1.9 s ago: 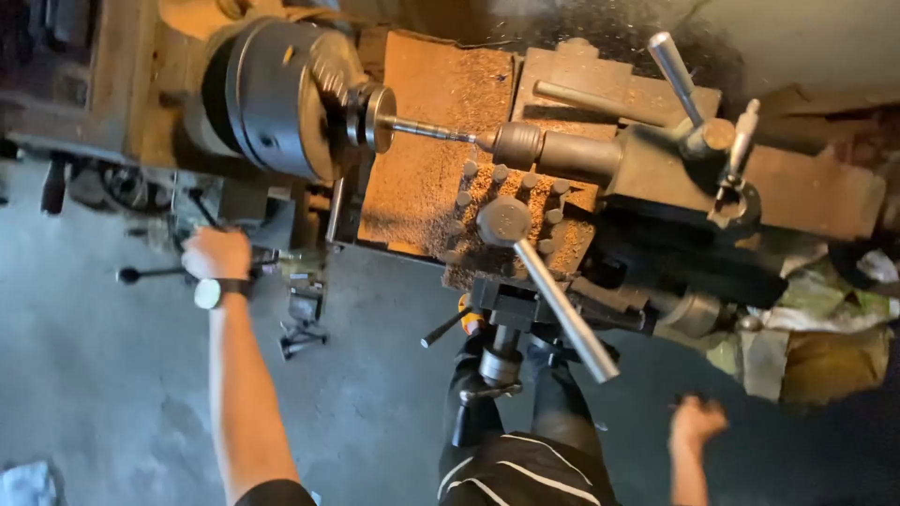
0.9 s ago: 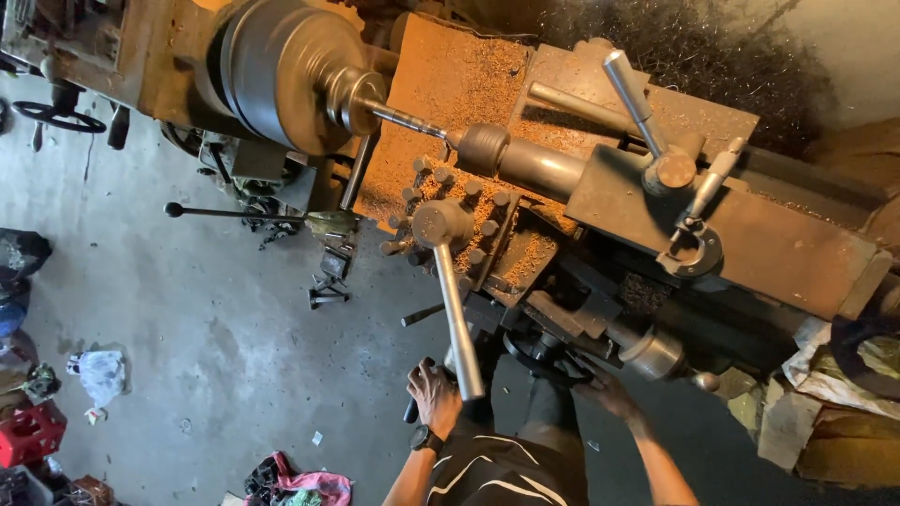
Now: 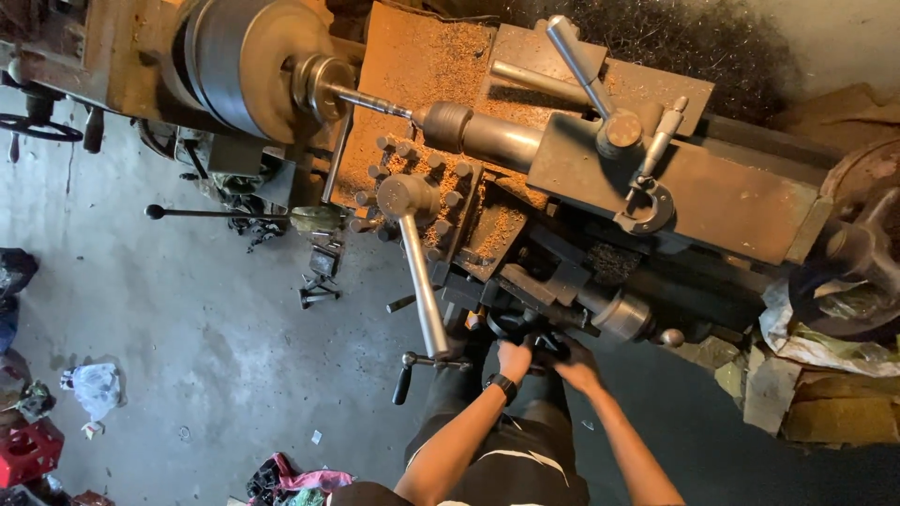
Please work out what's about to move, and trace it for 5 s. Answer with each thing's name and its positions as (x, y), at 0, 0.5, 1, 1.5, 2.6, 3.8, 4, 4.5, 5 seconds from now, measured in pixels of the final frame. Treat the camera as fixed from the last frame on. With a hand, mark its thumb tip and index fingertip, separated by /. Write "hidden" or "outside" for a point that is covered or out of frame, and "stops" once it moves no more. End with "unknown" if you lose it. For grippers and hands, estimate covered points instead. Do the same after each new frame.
left hand: (535, 335)/(504, 341) (534, 331)/(517, 333) (536, 327)/(525, 334) (514, 321)/(507, 329) (529, 333)/(499, 336) (518, 363)/(515, 366) (464, 364)/(464, 362) (454, 367)/(423, 351) (448, 358)/(424, 360)
right hand: (540, 356)/(555, 338) (541, 362)/(556, 347) (552, 364)/(561, 352) (541, 364)/(554, 356) (533, 358)/(547, 357) (535, 366)/(550, 357) (529, 368)/(548, 363) (509, 358)/(530, 358) (525, 342)/(534, 351)

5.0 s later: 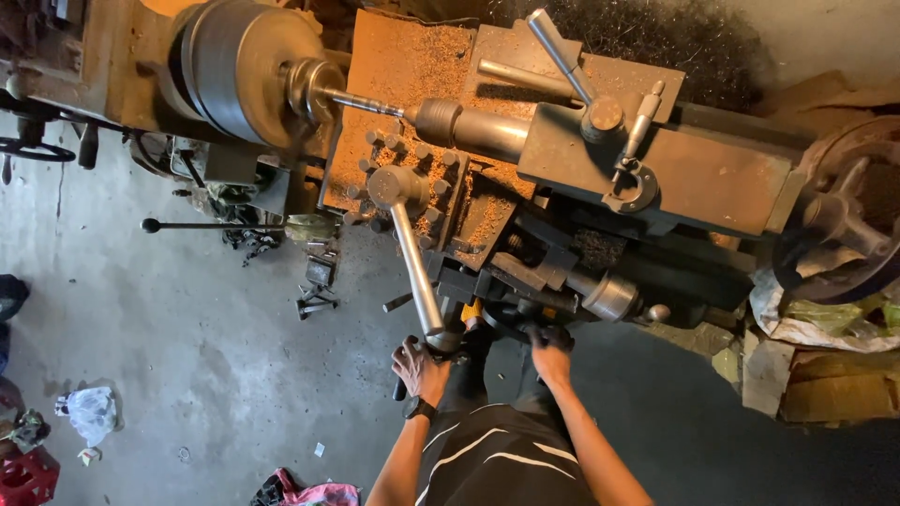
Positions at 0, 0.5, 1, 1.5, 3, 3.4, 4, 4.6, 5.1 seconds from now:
left hand: (450, 354)/(426, 357) (447, 353)/(425, 355) (467, 356)/(431, 334) (529, 356)/(520, 336) (533, 356)/(517, 345) (535, 356)/(524, 343) (543, 358)/(537, 337) (547, 357)/(542, 338) (532, 347)/(532, 337)
right hand: (525, 333)/(534, 343) (544, 329)/(544, 333) (554, 332)/(560, 325) (560, 330)/(568, 320) (567, 324)/(562, 330) (551, 326)/(552, 334) (555, 331)/(558, 336) stops

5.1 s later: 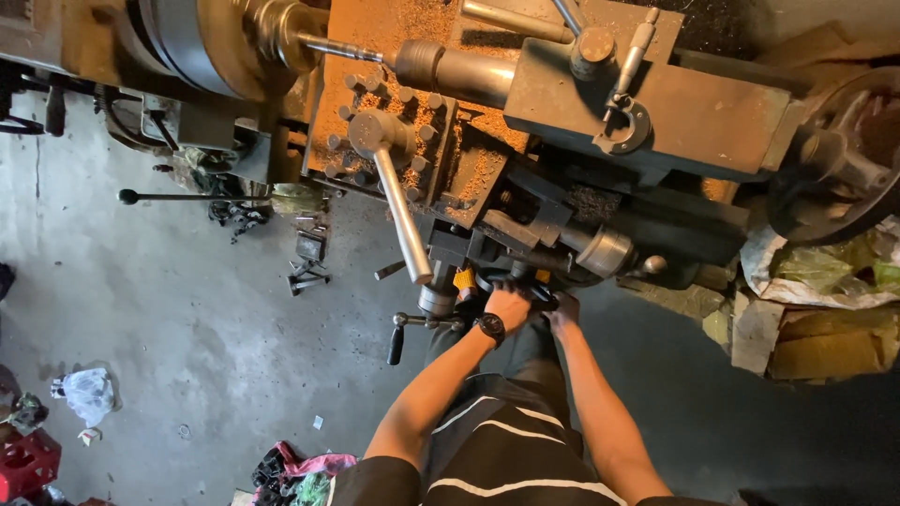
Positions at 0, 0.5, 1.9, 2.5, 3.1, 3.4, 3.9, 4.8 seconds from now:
short black switch lever: (165, 132) (165, 132) (165, 132) (165, 132) (165, 132) (165, 132) (165, 132) (135, 124)
left hand: (525, 305)/(525, 295) (515, 313)/(498, 308) (528, 312)/(523, 302) (537, 310)/(532, 295) (541, 306)/(536, 297) (542, 310)/(537, 298) (493, 323)/(494, 307) (116, 133)/(127, 121)
right hand: (550, 294)/(552, 298) (551, 295)/(550, 290) (556, 296)/(549, 302) (546, 288)/(546, 291) (550, 291)/(548, 288) (551, 293)/(549, 287) (558, 292)/(552, 284) (727, 395)/(719, 394)

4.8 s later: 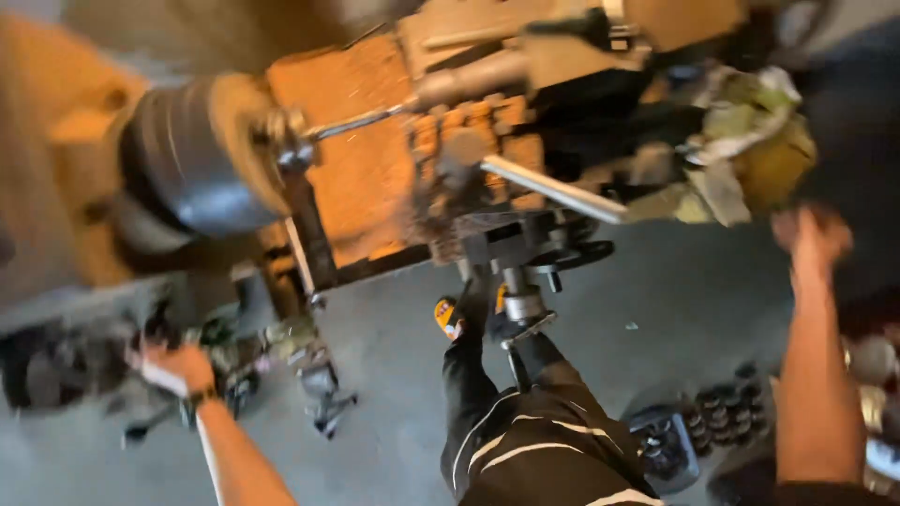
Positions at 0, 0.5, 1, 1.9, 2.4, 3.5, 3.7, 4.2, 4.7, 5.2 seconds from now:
metal micrometer: (619, 28) (617, 16) (766, 151) (360, 163) (377, 106) (390, 102) (390, 101) (381, 100) stops
left hand: (144, 343)/(149, 324) (378, 378)/(370, 374) (476, 318)/(480, 292) (347, 194)/(359, 174) (365, 136)/(382, 128) (359, 127)/(375, 137) (360, 127)/(377, 129) stops
right hand: (800, 209)/(794, 213) (633, 34)/(639, 15) (726, 177)/(761, 163) (335, 163)/(335, 135) (369, 102)/(367, 85) (406, 113)/(409, 83) (402, 111)/(411, 90) (381, 99)/(382, 78) (372, 101)/(385, 80) (383, 102)/(378, 79)

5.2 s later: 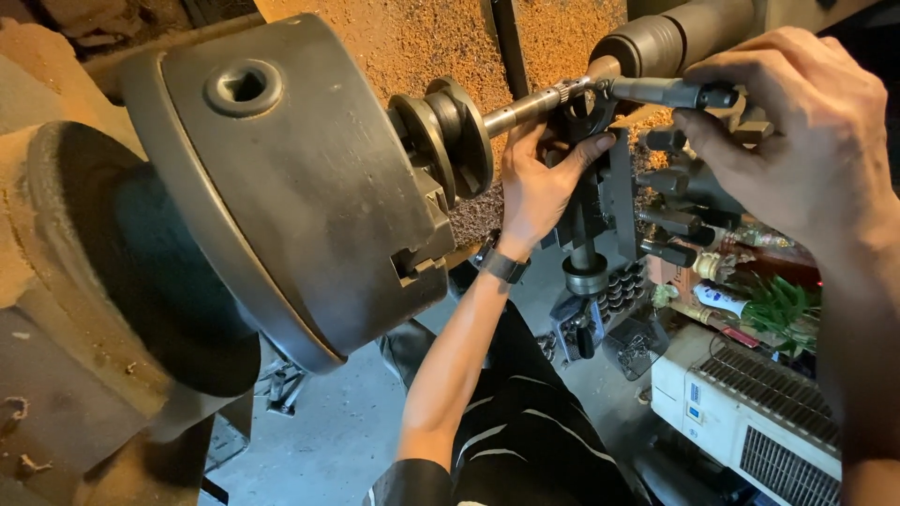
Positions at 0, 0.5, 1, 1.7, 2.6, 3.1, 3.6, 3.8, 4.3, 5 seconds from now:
metal micrometer: (633, 93) (630, 93) (633, 139) outside outside stops
black carriage handwheel: hidden hidden hidden (598, 205) (598, 205) (598, 205) (598, 205) (598, 205) (600, 205) (630, 205)
metal crank with black grip: (582, 312) (582, 312) (582, 312) (582, 312) (582, 312) (582, 312) (589, 304) (583, 306) (583, 304) (595, 295)
short black switch lever: (214, 491) (214, 491) (214, 491) hidden (263, 459) (231, 440) stops
left hand: (605, 143)/(590, 125) (604, 144)/(586, 136) (621, 190)/(572, 129) outside (298, 472)/(254, 489) (364, 418)/(352, 445) (666, 283)/(627, 301) (647, 277)/(624, 298) (644, 274)/(628, 298) (682, 199)/(657, 215)
right hand: (679, 108)/(705, 74) (658, 126)/(722, 82) (703, 157)/(722, 134) (885, 398)/(899, 385) outside unknown

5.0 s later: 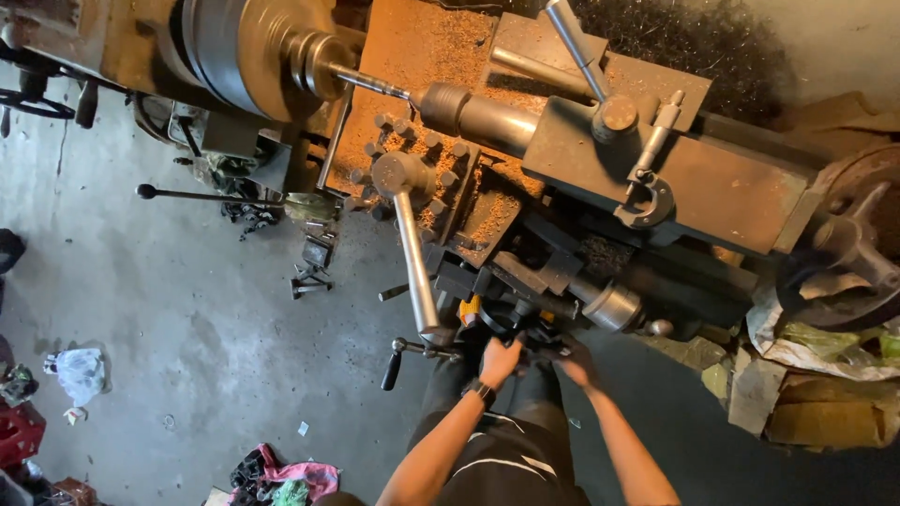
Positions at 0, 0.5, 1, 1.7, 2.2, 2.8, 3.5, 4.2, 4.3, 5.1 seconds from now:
left hand: (530, 339)/(516, 344) (514, 320)/(497, 327) (512, 324)/(502, 330) (528, 328)/(505, 336) (522, 327)/(499, 332) (517, 322)/(499, 326) (533, 316)/(513, 330) (518, 307)/(505, 318) (513, 308)/(500, 318) (541, 331)/(518, 338)
right hand: (543, 351)/(547, 340) (537, 353)/(545, 343) (534, 352)/(544, 346) (542, 368)/(549, 358) (528, 354)/(541, 347) (519, 345)/(532, 345) (535, 355)/(549, 349) (530, 351)/(544, 347) (530, 351)/(544, 346) (531, 361)/(541, 356)

